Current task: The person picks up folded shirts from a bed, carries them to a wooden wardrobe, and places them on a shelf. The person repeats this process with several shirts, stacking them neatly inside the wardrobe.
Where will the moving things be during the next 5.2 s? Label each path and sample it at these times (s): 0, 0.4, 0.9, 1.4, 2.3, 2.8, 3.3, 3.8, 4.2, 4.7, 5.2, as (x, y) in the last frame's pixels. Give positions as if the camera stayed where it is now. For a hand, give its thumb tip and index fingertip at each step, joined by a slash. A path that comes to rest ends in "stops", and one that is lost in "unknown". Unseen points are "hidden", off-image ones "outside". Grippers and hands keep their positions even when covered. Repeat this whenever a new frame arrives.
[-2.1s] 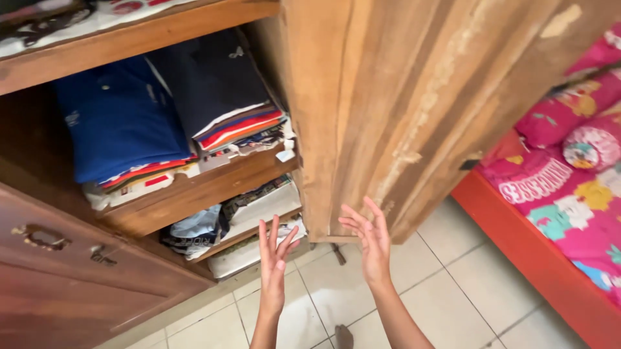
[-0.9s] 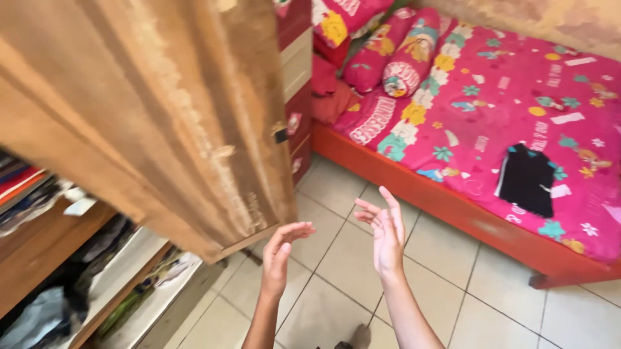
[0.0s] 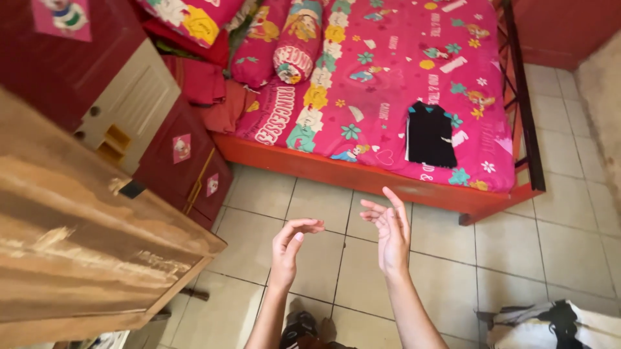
folded black polo shirt with teal shoulders: (430, 136) (430, 136) (430, 136) (430, 136) (430, 136) (430, 136) (430, 136) (430, 136) (430, 136) (430, 136) (418, 124)
left hand: (303, 233)/(315, 223) (315, 197)/(327, 188) (329, 158)/(338, 142) (377, 123)/(380, 109) (446, 80)/(445, 71) (440, 60)/(440, 55) (426, 36)/(429, 38) (425, 43)/(429, 49) (426, 56)/(432, 62) (401, 104)/(398, 105) (401, 102)/(396, 112)
right hand: (391, 208)/(385, 189) (407, 187)/(402, 170) (423, 170)/(420, 154) (459, 131)/(454, 119) (516, 88)/(508, 81) (502, 71)/(494, 67) (488, 59)/(480, 58) (478, 64)/(468, 65) (487, 67)/(469, 69) (458, 107)/(448, 114) (454, 107)/(442, 118)

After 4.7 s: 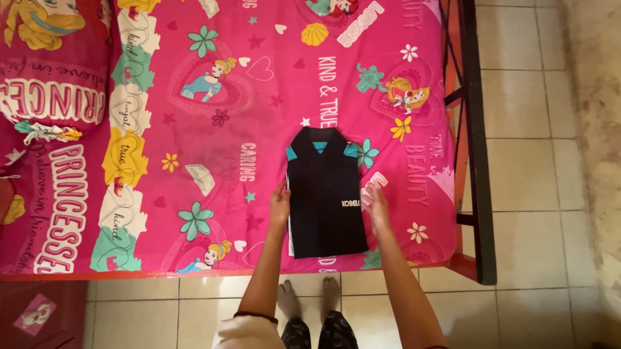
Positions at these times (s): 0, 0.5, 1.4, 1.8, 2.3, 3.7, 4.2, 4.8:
folded black polo shirt with teal shoulders: (325, 194) (329, 190) (316, 189) (292, 209) (271, 283) outside outside outside
left hand: (288, 189)/(286, 182) (291, 173)/(291, 176) (283, 189)/(283, 184) (237, 233)/(249, 216) (153, 325)/(214, 306) outside outside outside
right hand: (378, 184)/(368, 182) (377, 166)/(363, 172) (341, 191)/(342, 178) (331, 222)/(331, 202) (376, 255)/(330, 238) outside outside outside

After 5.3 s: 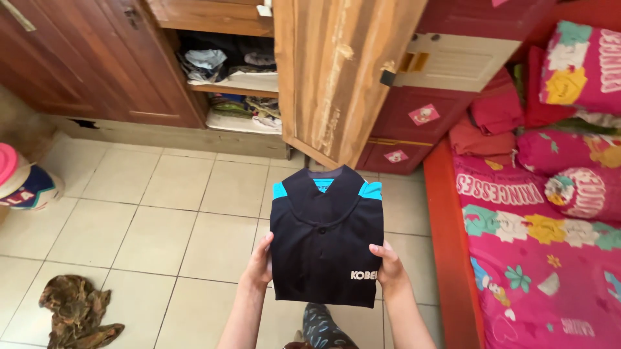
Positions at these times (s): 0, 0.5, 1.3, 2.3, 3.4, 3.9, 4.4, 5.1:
folded black polo shirt with teal shoulders: (326, 238) (307, 194) (264, 154) (188, 118) (185, 56) (175, 33) (163, 22) (169, 13)
left hand: (271, 234)/(292, 228) (254, 195)/(274, 187) (187, 148)/(233, 141) (113, 102)/(160, 104) (136, 51)/(158, 51) (130, 30)/(152, 31) (121, 12)/(145, 16) (137, 11)/(150, 6)
right hand: (373, 247)/(359, 229) (350, 194)/(337, 183) (295, 156)/(289, 145) (218, 124)/(218, 114) (209, 57)/(209, 50) (197, 35)/(198, 28) (181, 27)/(186, 19) (188, 21)/(194, 14)

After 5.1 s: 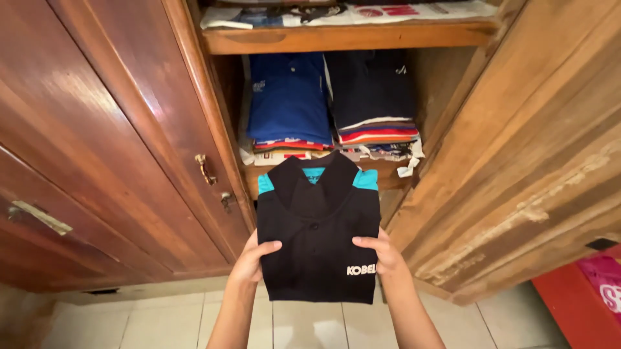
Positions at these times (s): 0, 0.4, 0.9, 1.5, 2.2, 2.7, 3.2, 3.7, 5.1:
folded black polo shirt with teal shoulders: (318, 231) (315, 223) (314, 208) (308, 117) (302, 81) (301, 82) (290, 84) (280, 79) (280, 65)
stack of folded shirts topped by a navy shirt: (373, 99) (373, 99) (373, 99) (373, 99) (373, 99) (373, 99) (373, 99) (373, 99) (379, 85)
left hand: (277, 243)/(280, 217) (278, 229)/(282, 207) (278, 216)/(282, 197) (271, 72)/(270, 58) (267, 44)/(248, 31) (274, 54)/(264, 42) (321, 141)/(308, 111) (310, 138)/(291, 109) (341, 78)/(336, 77)
right hand: (356, 242)/(350, 220) (350, 226)/(343, 208) (348, 214)/(343, 192) (341, 83)/(343, 71) (316, 39)/(330, 16) (323, 47)/(332, 37) (329, 57)/(329, 62) (320, 56)/(322, 53) (376, 112)/(374, 96)

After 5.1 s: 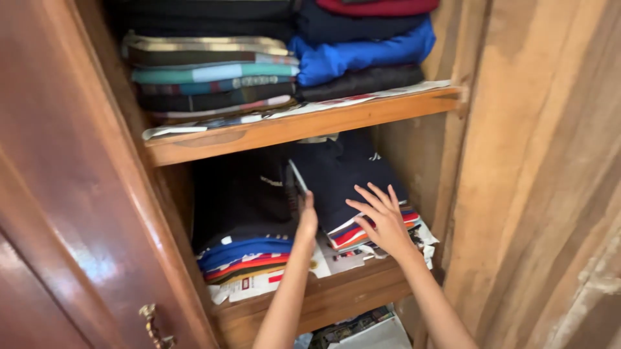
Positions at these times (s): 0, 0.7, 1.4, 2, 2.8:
stack of folded shirts topped by a navy shirt: (349, 189) (359, 172) (364, 170) (369, 151) (369, 151)
left hand: (309, 191)/(303, 191) (333, 157)/(315, 156) (325, 206)/(331, 201) (260, 331)/(268, 274) outside/(208, 307)
right hand: (358, 218)/(350, 202) (377, 190)/(368, 181) (417, 198)/(409, 179) (501, 265)/(445, 234) outside/(474, 292)

